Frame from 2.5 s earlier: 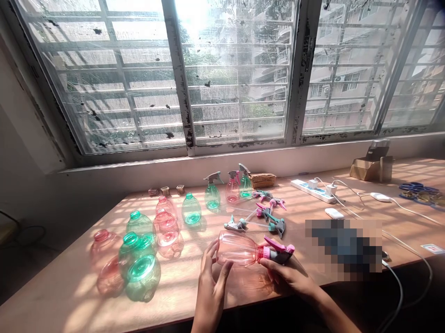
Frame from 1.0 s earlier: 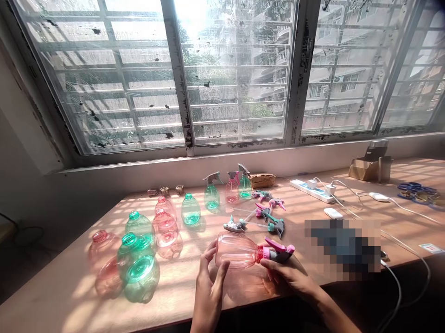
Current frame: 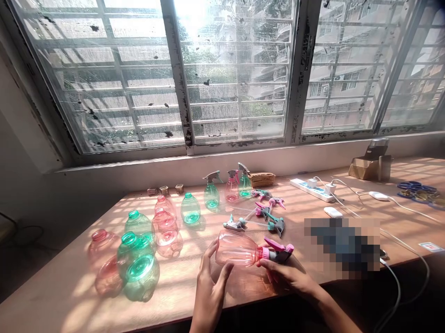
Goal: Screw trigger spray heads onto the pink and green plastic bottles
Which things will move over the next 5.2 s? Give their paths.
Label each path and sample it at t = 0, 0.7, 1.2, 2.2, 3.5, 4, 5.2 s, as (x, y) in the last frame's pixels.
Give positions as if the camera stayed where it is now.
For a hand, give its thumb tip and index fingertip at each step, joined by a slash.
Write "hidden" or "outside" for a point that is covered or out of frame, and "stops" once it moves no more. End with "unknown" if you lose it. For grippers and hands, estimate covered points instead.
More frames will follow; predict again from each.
right hand: (260, 259)/(260, 251) (262, 257)/(263, 256) (261, 258)/(261, 253) (262, 257)/(262, 248) (265, 251)/(269, 251) (266, 253)/(266, 247) (267, 252)/(268, 250)

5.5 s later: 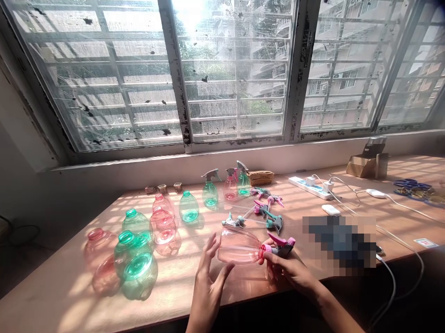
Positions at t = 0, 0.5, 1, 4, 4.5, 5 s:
pink plastic bottle: (239, 247) (237, 250) (236, 251) (224, 194) stops
pink and grey trigger spray head: (280, 246) (278, 252) (277, 263) (221, 174) stops
green plastic bottle: (133, 257) (133, 257) (133, 257) (230, 255) (213, 246) (213, 244)
teal and grey trigger spray head: (233, 221) (233, 221) (233, 221) (233, 221) (233, 221) (238, 235)
left hand: (228, 260)/(223, 242) (225, 258)/(221, 242) (222, 261)/(216, 241) (239, 265)/(215, 234) (227, 256)/(203, 242) (222, 252)/(199, 241)
right hand: (263, 254)/(263, 252) (262, 261)/(264, 256) (264, 269)/(261, 254) unknown

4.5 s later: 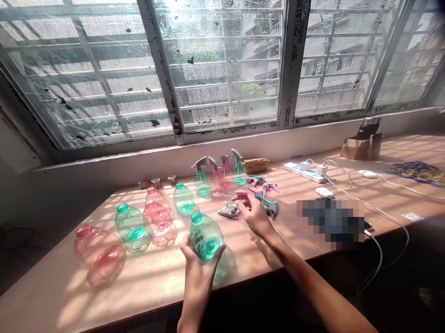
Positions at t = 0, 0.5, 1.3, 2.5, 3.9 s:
green plastic bottle: (206, 236) (206, 234) (213, 244) (232, 248) (233, 240)
teal and grey trigger spray head: (229, 212) (232, 224) hidden (269, 231) (274, 230)
left hand: (221, 244)/(196, 232) (215, 241)/(193, 232) (198, 242)/(198, 234) (230, 259)/(213, 230) (225, 256)/(218, 240)
right hand: (236, 206)/(230, 196) (228, 235)/(224, 215) unknown

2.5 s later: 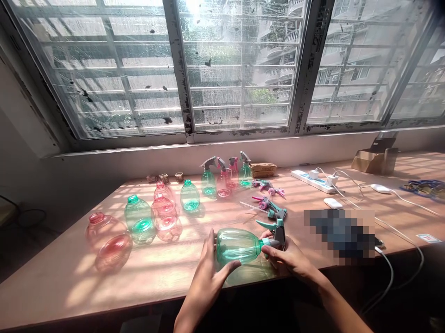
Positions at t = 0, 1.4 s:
left hand: (235, 258)/(219, 228) (230, 255)/(223, 238)

